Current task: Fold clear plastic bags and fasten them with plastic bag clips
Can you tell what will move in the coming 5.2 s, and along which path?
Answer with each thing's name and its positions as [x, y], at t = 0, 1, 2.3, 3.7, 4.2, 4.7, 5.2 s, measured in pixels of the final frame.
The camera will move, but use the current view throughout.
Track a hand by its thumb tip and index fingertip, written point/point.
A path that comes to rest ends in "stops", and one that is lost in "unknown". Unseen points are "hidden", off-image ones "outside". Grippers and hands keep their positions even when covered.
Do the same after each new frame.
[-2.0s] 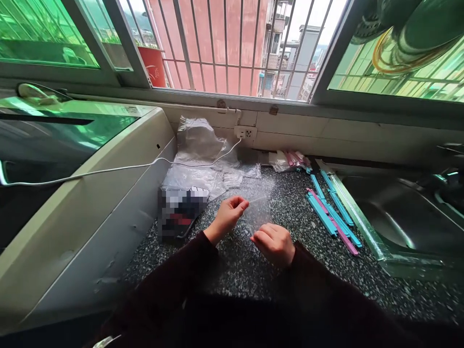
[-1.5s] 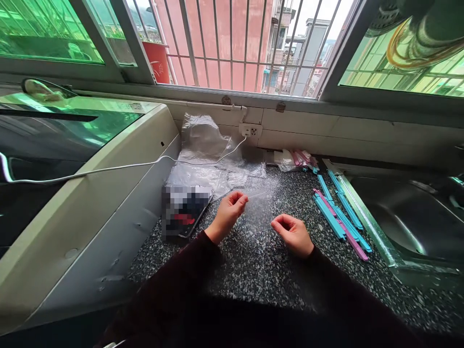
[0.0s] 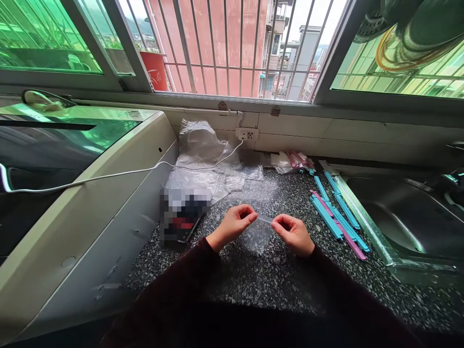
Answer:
small clear plastic bag: [257, 234] [260, 240] [261, 238] [261, 220] [260, 217] stops
left hand: [260, 215]/[253, 219] [265, 225]/[257, 228] [266, 227]/[261, 227] [258, 215]/[258, 216] [255, 213]/[254, 213] stops
right hand: [271, 223]/[272, 228] [269, 226]/[271, 231] [271, 224]/[273, 230] [329, 207]/[329, 207] [323, 204]/[321, 205] [322, 204]/[323, 208] [319, 205]/[320, 208]

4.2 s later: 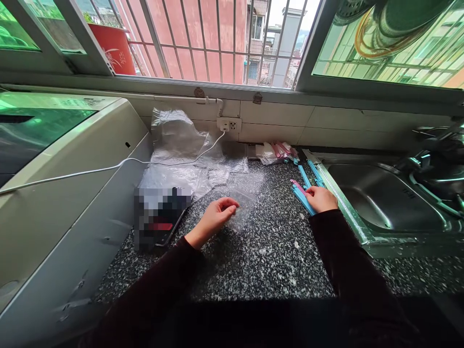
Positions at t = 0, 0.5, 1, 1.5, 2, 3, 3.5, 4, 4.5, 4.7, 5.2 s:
small clear plastic bag: [244, 211] [243, 211] [243, 209] [241, 207] [240, 213] [238, 219] [241, 218] [238, 222] stops
pink bag clip: [304, 191] [302, 192] [301, 192] [300, 182] [250, 204] [242, 210] [247, 207] [244, 211] stops
left hand: [238, 208]/[238, 208] [239, 206]/[238, 210] [238, 206]/[237, 209] [236, 205]/[238, 203] [237, 206]/[241, 204] [238, 201]/[234, 212] [242, 207]/[240, 212] [229, 195]/[237, 220] [233, 196]/[236, 219] [231, 196]/[236, 219] [231, 194]/[235, 213]
right hand: [306, 193]/[305, 194] [306, 193]/[307, 196] [303, 194]/[304, 196] [300, 187]/[301, 188] [258, 208]/[253, 215] [250, 222]/[254, 213] [255, 215]/[257, 215] [255, 217]/[254, 218] [256, 217]/[251, 216] [256, 217]/[251, 216] [258, 215]/[253, 210]

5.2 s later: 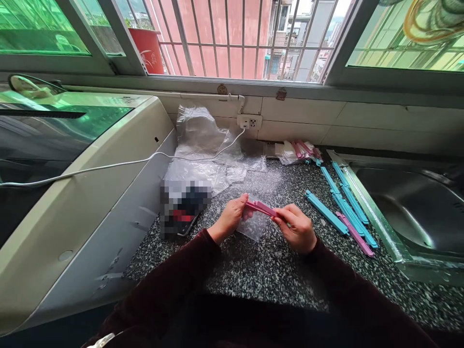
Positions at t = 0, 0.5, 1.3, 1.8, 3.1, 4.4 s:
pink bag clip: [262, 209] [275, 210] [285, 212] [283, 209] [279, 213] [263, 211]
left hand: [250, 193]/[252, 212] [251, 195]/[248, 209] [250, 194]/[248, 206] [256, 198]/[251, 208] [256, 200]/[255, 213] [259, 207]/[254, 216]
right hand: [276, 216]/[271, 211] [280, 212]/[279, 212] [278, 212]/[279, 211] [281, 210]/[280, 208] [276, 216]/[275, 214] [279, 220]/[275, 214]

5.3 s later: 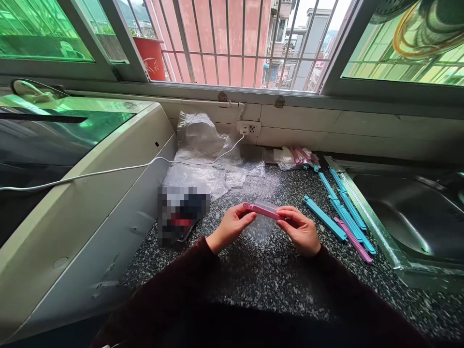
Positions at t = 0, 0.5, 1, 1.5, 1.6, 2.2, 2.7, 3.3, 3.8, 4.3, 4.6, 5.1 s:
small clear plastic bag: [260, 222] [260, 221] [263, 221] [262, 221] [261, 221] [262, 222] [263, 223] [268, 213] [268, 212] [259, 219] stops
pink bag clip: [263, 212] [265, 212] [266, 217] [263, 218] [263, 218] [264, 219] [264, 219] [271, 207] [271, 206] [263, 211] stops
left hand: [259, 214]/[256, 217] [258, 210]/[253, 213] [259, 215]/[256, 217] [260, 213]/[257, 216] [259, 213]/[257, 217] [259, 213]/[255, 219] [259, 212]/[253, 219] [260, 223]/[251, 228] [260, 224]/[253, 227] [253, 206]/[247, 214] [253, 205]/[250, 210] [260, 215]/[256, 213]
right hand: [277, 221]/[275, 215] [277, 220]/[275, 215] [274, 224]/[274, 217] [272, 225]/[275, 227] [273, 225]/[275, 228] [273, 225]/[275, 230] [272, 225]/[276, 229] [280, 217]/[281, 220] [280, 217]/[281, 220] [265, 232]/[267, 229] [266, 228]/[268, 229] [273, 220]/[272, 219]

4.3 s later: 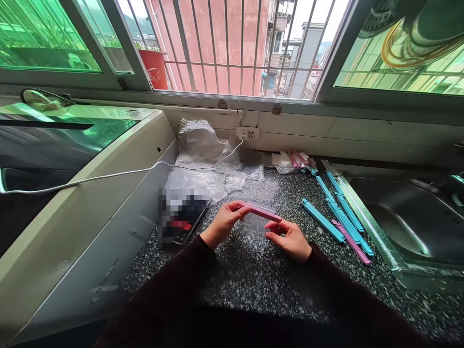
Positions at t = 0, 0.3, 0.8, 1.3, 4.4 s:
small clear plastic bag: [258, 221] [258, 221] [260, 224] [285, 182] [283, 163]
pink bag clip: [262, 213] [262, 212] [262, 215] [291, 172] [295, 160]
left hand: [252, 208]/[247, 216] [252, 207]/[250, 212] [258, 217]/[255, 215] [277, 180]/[278, 177] [234, 167]/[225, 156]
right hand: [264, 234]/[266, 231] [265, 230]/[267, 231] [272, 222]/[270, 221] [297, 181]/[299, 184] [260, 166]/[262, 165]

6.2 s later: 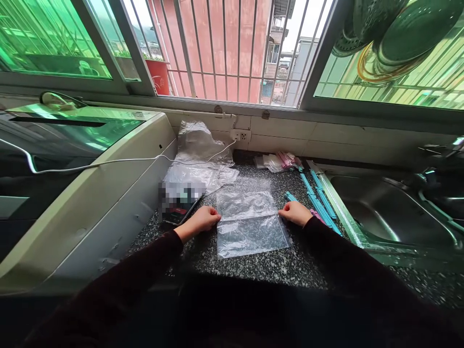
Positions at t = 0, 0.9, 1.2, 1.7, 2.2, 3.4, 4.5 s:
large clear plastic bag: [249, 222] [250, 250] [253, 253] [256, 253] [252, 256] [250, 253] [254, 250]
left hand: [222, 218]/[216, 221] [234, 202]/[231, 204] [246, 200]/[240, 206] [244, 204]/[238, 209] [244, 205]/[238, 212] [243, 208]/[242, 203] [248, 210]/[247, 210]
right hand: [278, 211]/[283, 216] [266, 207]/[270, 208] [264, 208]/[267, 208] [248, 207]/[251, 209] [248, 209]/[251, 213] [251, 211]/[254, 215] [254, 209]/[255, 212]

